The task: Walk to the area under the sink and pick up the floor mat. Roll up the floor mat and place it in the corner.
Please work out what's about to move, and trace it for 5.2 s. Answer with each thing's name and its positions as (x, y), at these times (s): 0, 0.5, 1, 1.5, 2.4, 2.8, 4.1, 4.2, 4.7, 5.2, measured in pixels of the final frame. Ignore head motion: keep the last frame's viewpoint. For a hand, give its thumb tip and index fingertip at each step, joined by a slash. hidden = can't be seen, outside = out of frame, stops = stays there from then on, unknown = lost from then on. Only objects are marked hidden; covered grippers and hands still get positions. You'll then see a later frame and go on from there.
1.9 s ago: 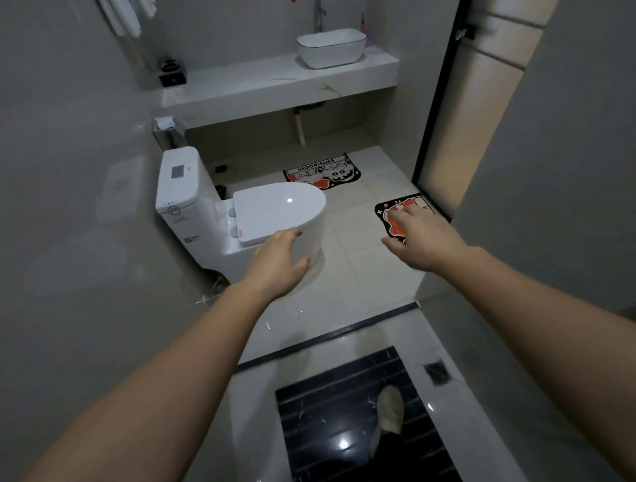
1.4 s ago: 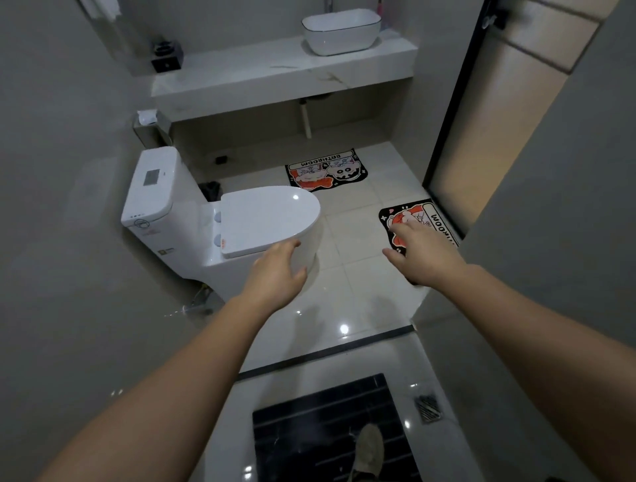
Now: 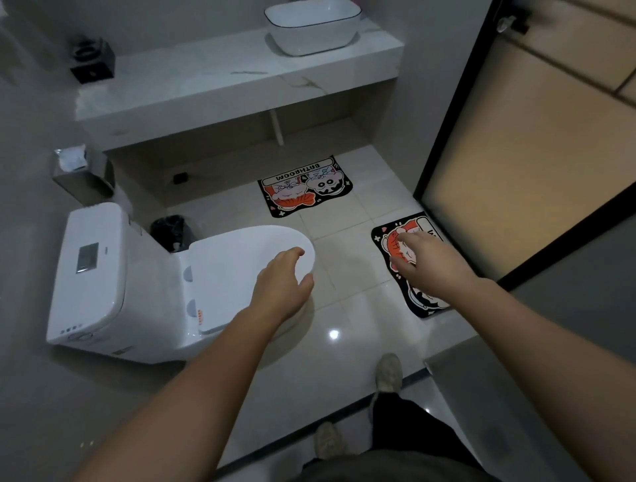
left hand: (310, 271)/(301, 246) (331, 208)/(321, 192) (344, 164)/(334, 152) (319, 130)/(312, 121) (294, 102)/(291, 95) (294, 88)/(292, 84) (283, 127)/(284, 126) (287, 139)/(288, 136) (298, 164)/(299, 159) (303, 167)/(305, 163)
right hand: (393, 256)/(398, 235) (389, 185)/(390, 172) (395, 143)/(395, 134) (367, 109)/(368, 104) (337, 79)/(338, 78) (333, 73)/(333, 76) (313, 118)/(315, 121) (314, 131)/(316, 133) (318, 165)/(319, 165) (333, 173)/(340, 168)

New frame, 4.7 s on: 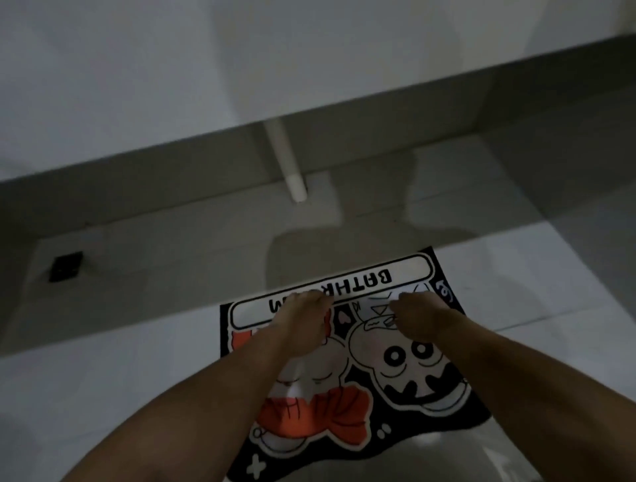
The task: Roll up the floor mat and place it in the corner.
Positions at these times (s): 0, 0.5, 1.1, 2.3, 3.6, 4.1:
black cartoon bathroom mat: (344, 356) (346, 356) (353, 348) (379, 338) (375, 328) (374, 324)
left hand: (325, 318)/(330, 292) (341, 316)/(350, 294) (368, 295)/(379, 259) (328, 279)/(334, 267) (317, 274)/(330, 250) (318, 261)/(322, 254)
right hand: (397, 317)/(397, 310) (440, 331)/(459, 307) (416, 291)/(414, 277) (400, 273)/(361, 240) (437, 262)/(390, 235) (415, 264)/(417, 254)

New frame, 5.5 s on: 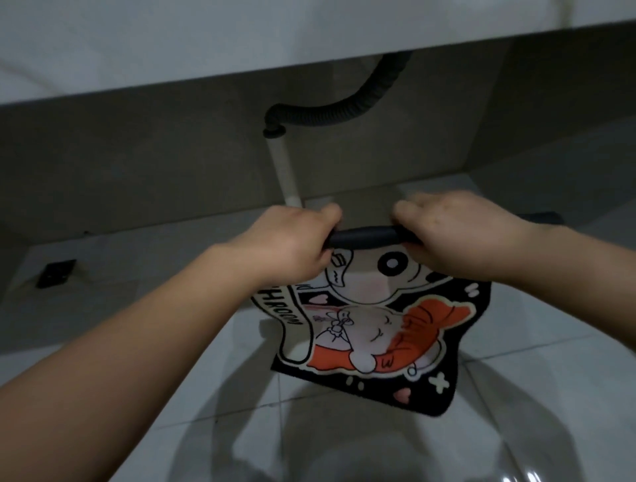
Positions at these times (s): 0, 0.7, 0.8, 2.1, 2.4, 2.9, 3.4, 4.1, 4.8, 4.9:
black cartoon bathroom mat: (373, 303) (359, 284) (355, 277) (381, 278) (357, 269) (373, 270) (353, 275) (356, 256) (359, 264) (359, 264)
left hand: (334, 242)/(333, 227) (335, 249)/(343, 231) (328, 245)/(336, 232) (351, 268)/(350, 242) (335, 242)/(340, 228) (362, 277)/(351, 241) (330, 254)/(338, 237) (333, 256)/(338, 235) (340, 282)/(343, 249) (341, 280)/(343, 253)
right hand: (403, 241)/(401, 222) (407, 240)/(403, 219) (410, 245)/(403, 221) (398, 232)/(392, 223) (376, 255)/(373, 227) (390, 243)/(380, 233) (372, 275)/(364, 243) (383, 250)/(368, 228) (381, 253)/(376, 246) (380, 253)/(377, 247)

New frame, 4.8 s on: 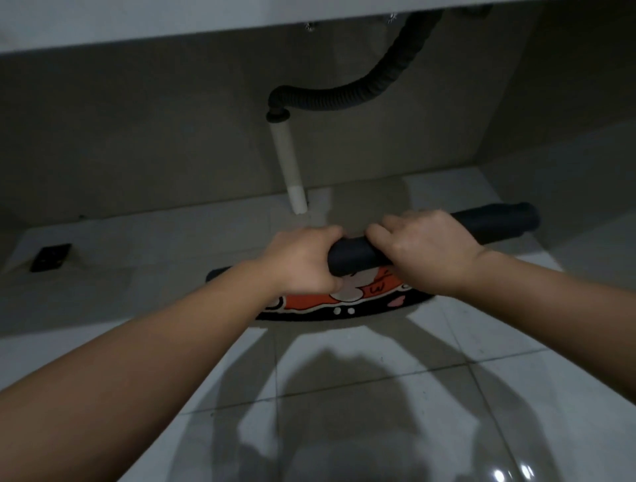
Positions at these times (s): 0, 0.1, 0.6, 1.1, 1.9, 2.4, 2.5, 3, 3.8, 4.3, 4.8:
black cartoon bathroom mat: (366, 260) (366, 261) (355, 260) (357, 262) (360, 260) (354, 260) (370, 257) (362, 265) (380, 227) (472, 251) (481, 297)
left hand: (345, 280)/(349, 244) (346, 277)/(348, 248) (332, 262)/(339, 237) (338, 279)/(335, 259) (344, 285)/(342, 262) (340, 275)/(347, 237) (356, 287)/(350, 252) (338, 280)/(344, 250) (367, 250)/(358, 206) (471, 294)/(453, 263) (499, 330)/(464, 298)
right hand: (390, 249)/(385, 242) (389, 250)/(386, 243) (381, 285)/(378, 261) (387, 257)/(380, 240) (390, 284)/(385, 244) (377, 284)/(383, 262) (388, 263)/(384, 241) (413, 303)/(399, 274) (437, 255)/(431, 233) (533, 155)/(539, 117) (499, 179)/(464, 169)

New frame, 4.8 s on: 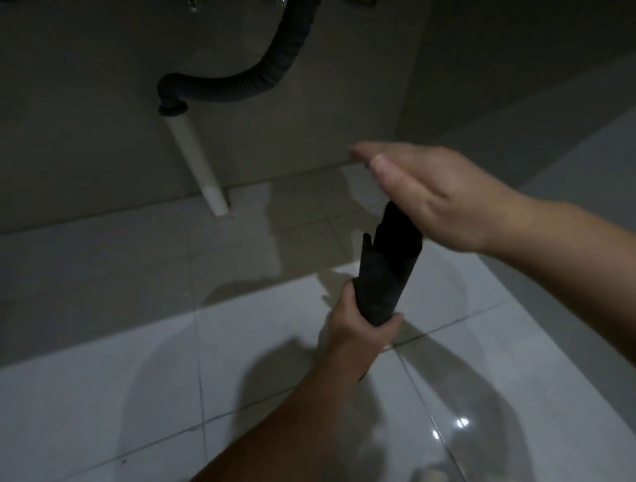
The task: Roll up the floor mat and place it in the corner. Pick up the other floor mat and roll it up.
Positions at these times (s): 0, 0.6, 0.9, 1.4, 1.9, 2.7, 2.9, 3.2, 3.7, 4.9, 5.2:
black cartoon bathroom mat: (381, 288) (392, 296) (401, 307) (402, 280) (420, 280) (454, 236) (442, 237) (425, 217) (437, 223) (454, 223) (451, 220)
left hand: (406, 316)/(375, 288) (420, 308)/(384, 265) (435, 315)/(396, 261) (453, 281)/(414, 240) (424, 316)/(422, 269) (464, 235)/(463, 252) (471, 221)/(473, 232) (478, 223)/(460, 226) (470, 243)/(464, 241) (466, 266)/(473, 270) (555, 351)/(556, 348)
right hand: (369, 169)/(347, 160) (356, 203)/(344, 201) (354, 216)/(356, 209) (430, 286)/(442, 260) (523, 267)/(489, 240) (523, 254)/(523, 247) (517, 254)/(508, 249) (477, 250)/(481, 242) (478, 262)/(481, 239) (509, 272)/(502, 265) (603, 369)/(590, 355)

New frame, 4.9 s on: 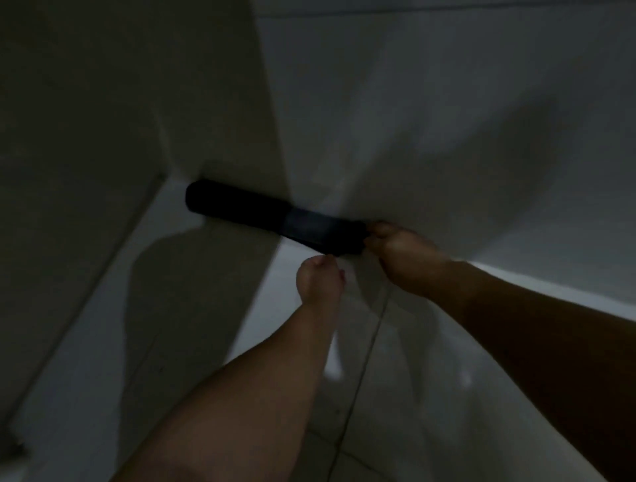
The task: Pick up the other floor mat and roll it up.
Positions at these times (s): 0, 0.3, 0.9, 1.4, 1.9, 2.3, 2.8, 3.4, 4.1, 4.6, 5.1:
left hand: (331, 261)/(340, 263) (486, 309)/(484, 297) outside unknown
right hand: (372, 243)/(360, 233) (551, 308)/(523, 289) outside unknown

